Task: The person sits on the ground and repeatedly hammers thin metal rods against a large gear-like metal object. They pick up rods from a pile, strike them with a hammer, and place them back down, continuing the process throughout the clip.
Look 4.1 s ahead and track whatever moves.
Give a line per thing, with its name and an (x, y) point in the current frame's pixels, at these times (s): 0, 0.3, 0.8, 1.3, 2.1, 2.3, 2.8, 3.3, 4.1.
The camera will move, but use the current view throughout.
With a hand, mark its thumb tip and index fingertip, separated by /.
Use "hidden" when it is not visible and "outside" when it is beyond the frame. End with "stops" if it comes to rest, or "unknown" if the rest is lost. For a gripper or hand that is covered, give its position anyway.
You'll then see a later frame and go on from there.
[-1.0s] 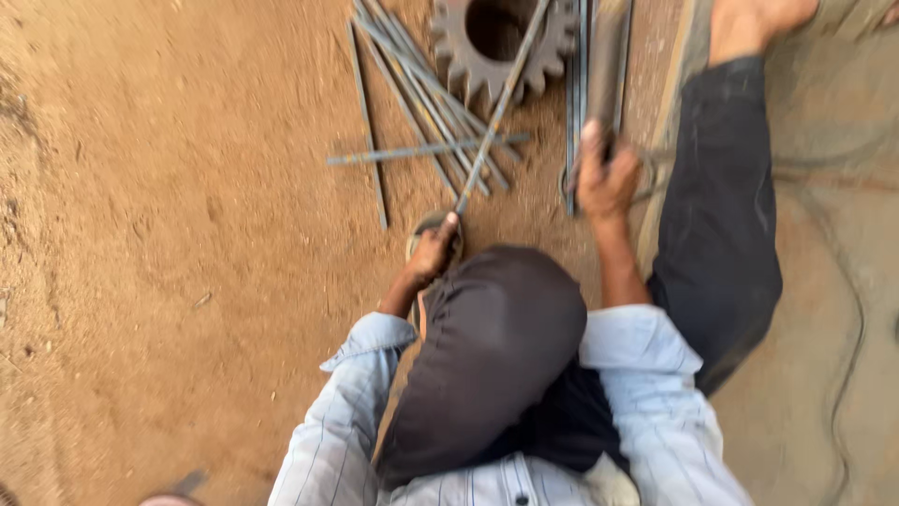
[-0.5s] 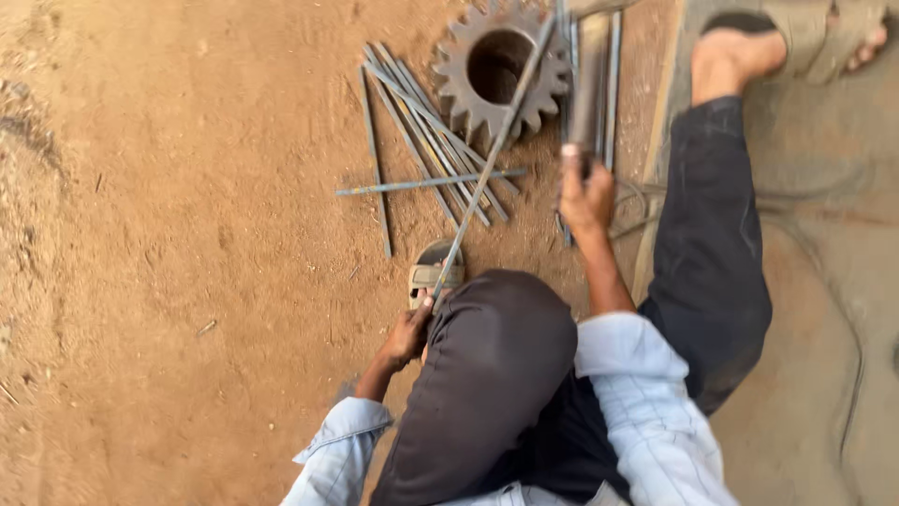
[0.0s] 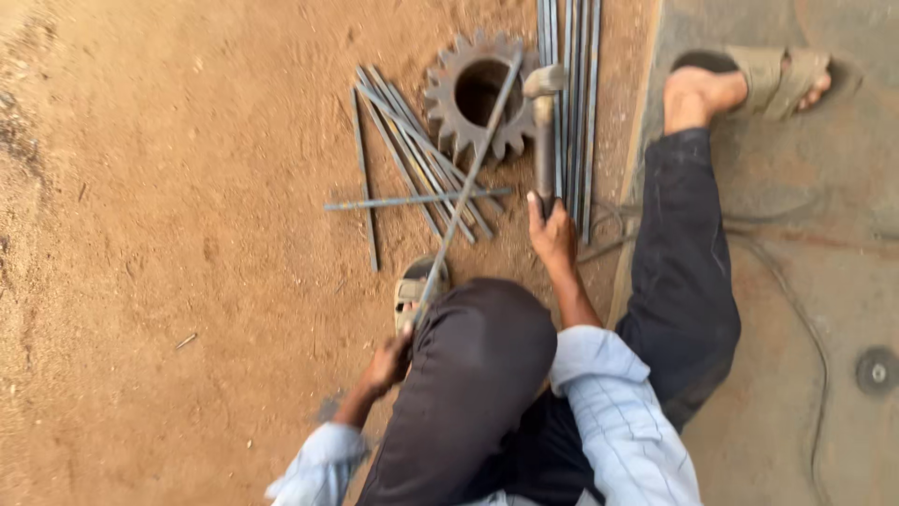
thin metal rod: (465, 194) (485, 131) (560, 93) (562, 97) (485, 147) (476, 173) (470, 188) (473, 172) (561, 99)
hammer: (544, 134) (551, 148) (550, 209) (548, 209) (547, 153) (552, 144) (586, 145) (526, 152) (545, 206)
left hand: (409, 325)/(405, 353) (460, 209)/(477, 225) (537, 83)/(578, 92) (537, 87)/(583, 84) (461, 237)/(462, 262) (423, 293)/(423, 319) (408, 297)/(398, 333) (414, 286)/(420, 311) (544, 85)/(582, 89)
right hand: (531, 200)/(540, 214) (540, 206)/(550, 222) (536, 213)/(549, 223) (531, 211)/(545, 218) (538, 209)/(542, 225) (543, 203)/(537, 222) (562, 188)/(551, 187) (529, 200)/(537, 212) (532, 215)/(543, 227)

